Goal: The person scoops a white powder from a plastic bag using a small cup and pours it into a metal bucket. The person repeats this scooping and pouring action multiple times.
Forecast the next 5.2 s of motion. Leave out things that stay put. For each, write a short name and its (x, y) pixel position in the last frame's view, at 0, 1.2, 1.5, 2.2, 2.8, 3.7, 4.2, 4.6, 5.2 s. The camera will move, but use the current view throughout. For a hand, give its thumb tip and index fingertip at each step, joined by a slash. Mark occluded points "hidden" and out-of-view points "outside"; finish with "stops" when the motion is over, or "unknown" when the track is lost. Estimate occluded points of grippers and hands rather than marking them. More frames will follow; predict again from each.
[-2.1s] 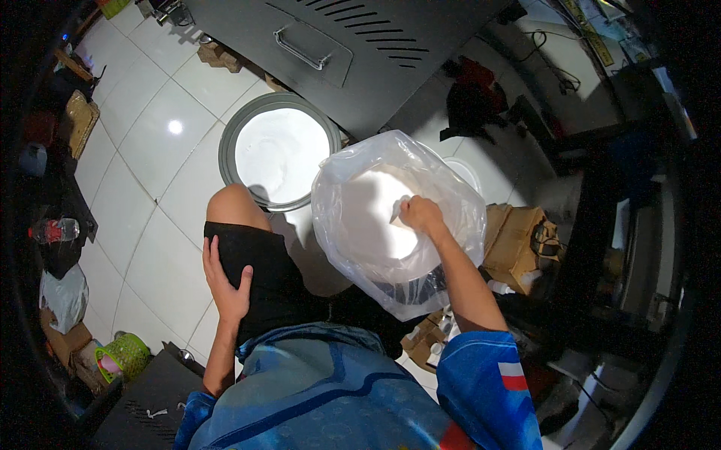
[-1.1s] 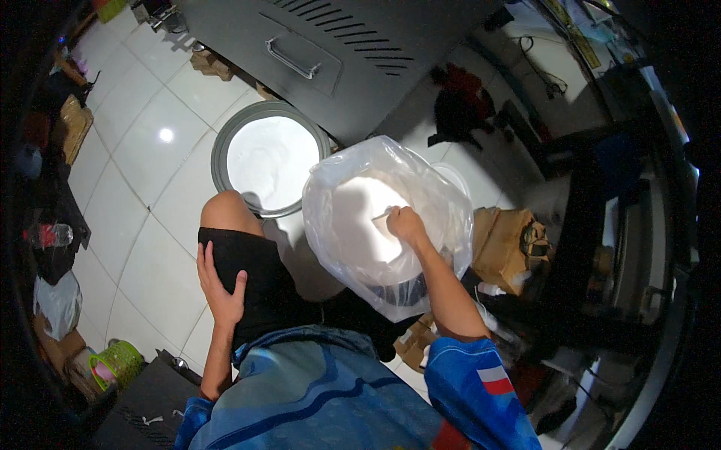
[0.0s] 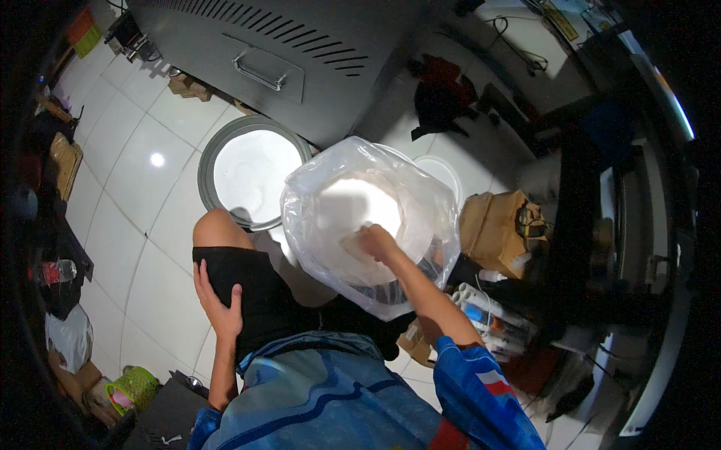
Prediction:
cream mug: (355, 243) (357, 214) (326, 231) (353, 235) (342, 230) (324, 221) (327, 224) (321, 218) (324, 223)
right hand: (361, 234)/(364, 244) (353, 213)/(364, 215) (333, 233)/(343, 241) (353, 234)/(363, 238) (359, 202)/(366, 204) (329, 224)/(337, 228) (330, 214)/(337, 217) (321, 211)/(328, 214) (332, 219)/(336, 224)

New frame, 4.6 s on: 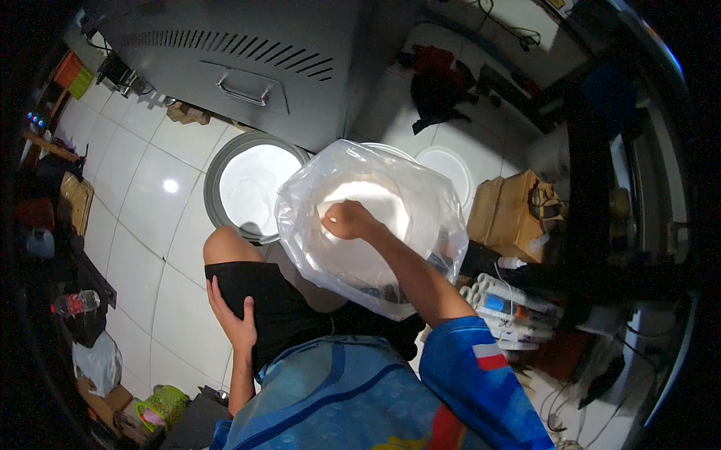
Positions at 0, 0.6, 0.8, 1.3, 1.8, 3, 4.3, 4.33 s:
cream mug: (328, 224) (331, 229) (339, 225) (361, 215) (347, 245) hidden (397, 216) (398, 216)
left hand: (248, 297)/(215, 279) (248, 298)/(215, 278) (248, 298)/(216, 279) (249, 298)/(215, 279) (247, 298)/(215, 278) (299, 259)/(285, 264) (221, 197)/(214, 202) (221, 199)/(214, 204)
right hand: (327, 217)/(335, 219) (338, 224)/(343, 228) (347, 203)/(356, 206) (360, 219)/(370, 220) (351, 237)/(358, 237) (338, 235)/(342, 232) (431, 228)/(429, 249) (433, 228)/(431, 250)

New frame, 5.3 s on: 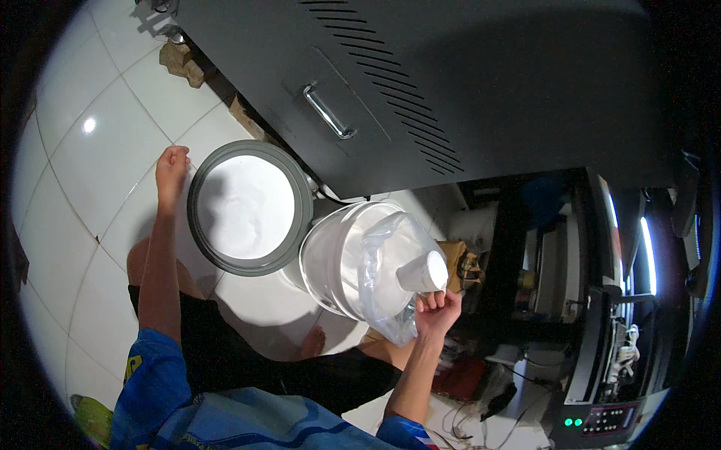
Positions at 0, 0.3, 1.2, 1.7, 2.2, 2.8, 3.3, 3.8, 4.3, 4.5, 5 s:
cream mug: (422, 273) (427, 271) (393, 230) (263, 225) (263, 236) (271, 235) (270, 240) (267, 239) (265, 241) (262, 241) (271, 240)
left hand: (184, 149)/(188, 152) (190, 140)/(196, 146) (182, 139)/(188, 141) (167, 140)/(175, 142) (160, 138)/(169, 142) (167, 136)/(175, 140) (166, 139)/(175, 141) (174, 136)/(182, 138) stops
right hand: (452, 289)/(444, 306) (458, 288)/(450, 304) (438, 252)/(430, 275) (287, 221)/(285, 240) (269, 211)/(272, 228) (280, 237)/(279, 245) (283, 230)/(280, 237) (277, 230)/(280, 237) (270, 233)/(276, 239) (274, 230)/(276, 236) (284, 228)/(283, 244)

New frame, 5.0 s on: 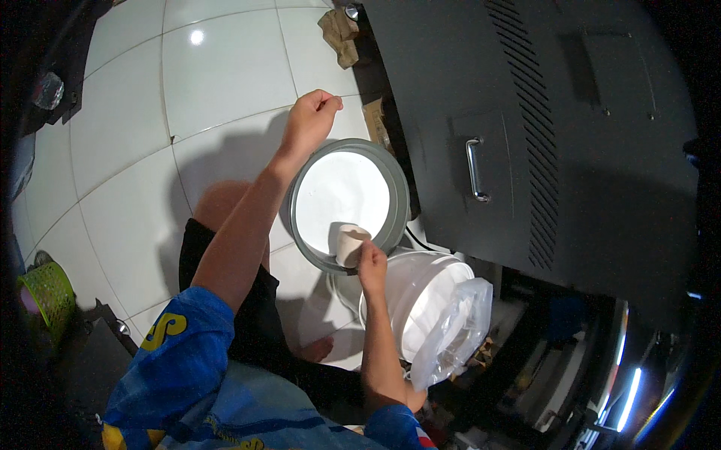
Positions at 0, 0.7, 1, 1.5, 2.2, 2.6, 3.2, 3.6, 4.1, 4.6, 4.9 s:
cream mug: (351, 244) (391, 242) (418, 241) (492, 334) hidden hidden (433, 299) (448, 321) (466, 327) (481, 328) (492, 322)
left hand: (337, 101)/(339, 107) (336, 101)/(337, 109) (340, 107)/(341, 113) (357, 131)/(358, 138) (313, 100)/(311, 109) (296, 80)/(294, 89) (375, 116)/(372, 126) (384, 126)/(382, 135) (388, 127)/(384, 136) (390, 125)/(387, 134) (394, 125)/(392, 136)
right hand: (370, 240)/(360, 253) (403, 250)/(401, 263) (438, 256)/(432, 269) (500, 348)/(483, 353) (411, 292)/(410, 295) (395, 278)/(389, 280) (444, 311)/(438, 324) (463, 337)/(454, 351) (482, 346)/(471, 359) (499, 349)/(487, 362) (514, 344)/(500, 359)

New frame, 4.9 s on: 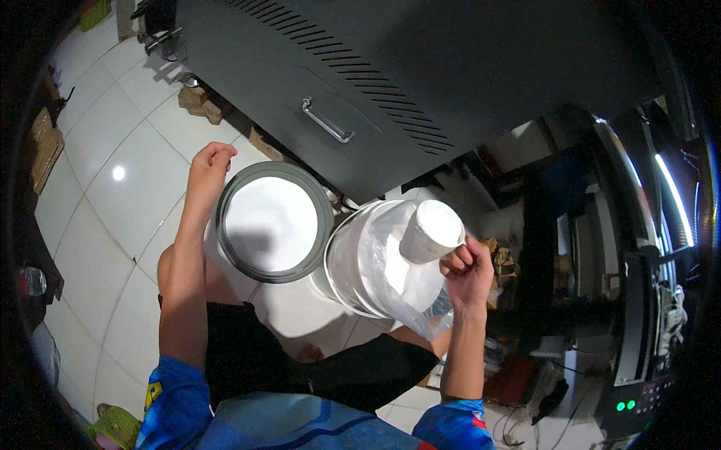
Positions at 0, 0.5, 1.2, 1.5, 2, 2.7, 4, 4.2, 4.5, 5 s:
cream mug: (430, 232) (309, 218) (276, 195) (282, 199) (286, 218) (309, 233) (290, 243) (289, 242) (285, 250) (284, 250)
left hand: (228, 146)/(236, 153) (211, 150)/(220, 153) (233, 168)/(238, 170) (230, 166)/(236, 168) (237, 163)/(241, 166) (251, 162)/(253, 169) (249, 156)/(254, 160) stops
right hand: (473, 238)/(470, 261) (339, 219)/(338, 241) (277, 184)/(288, 186) (279, 187)/(291, 189) (289, 202)/(295, 211) (330, 227)/(326, 238) (294, 247)/(294, 258) stops

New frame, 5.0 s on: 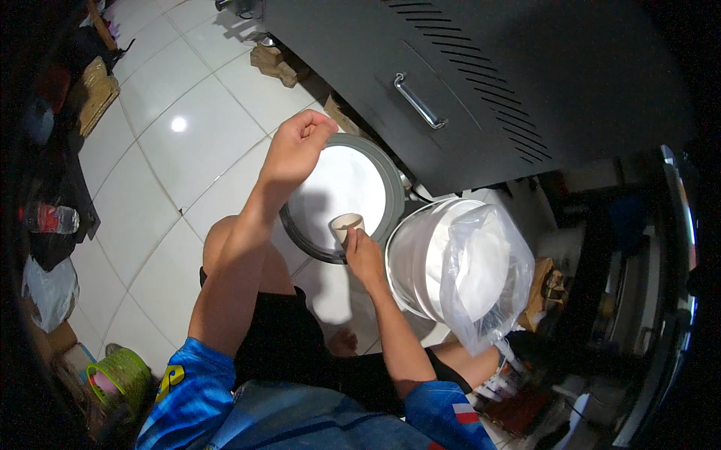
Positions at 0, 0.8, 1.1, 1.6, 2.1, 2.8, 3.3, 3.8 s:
cream mug: (346, 229) (370, 209) (391, 218) (387, 206) (456, 212) (437, 248) stops
left hand: (332, 126)/(337, 132) (324, 121)/(330, 127) (327, 123)/(330, 129) (326, 122)/(329, 128) (321, 118)/(328, 124) (290, 127)/(293, 138) (277, 130)/(279, 141) (304, 127)/(308, 136)
right hand: (356, 227)/(356, 238) (400, 213)/(397, 233) (412, 220)/(409, 225) (420, 206)/(408, 209) (517, 235)/(492, 263) (443, 257)/(441, 254) (413, 244)/(412, 250) (453, 252)/(460, 266)

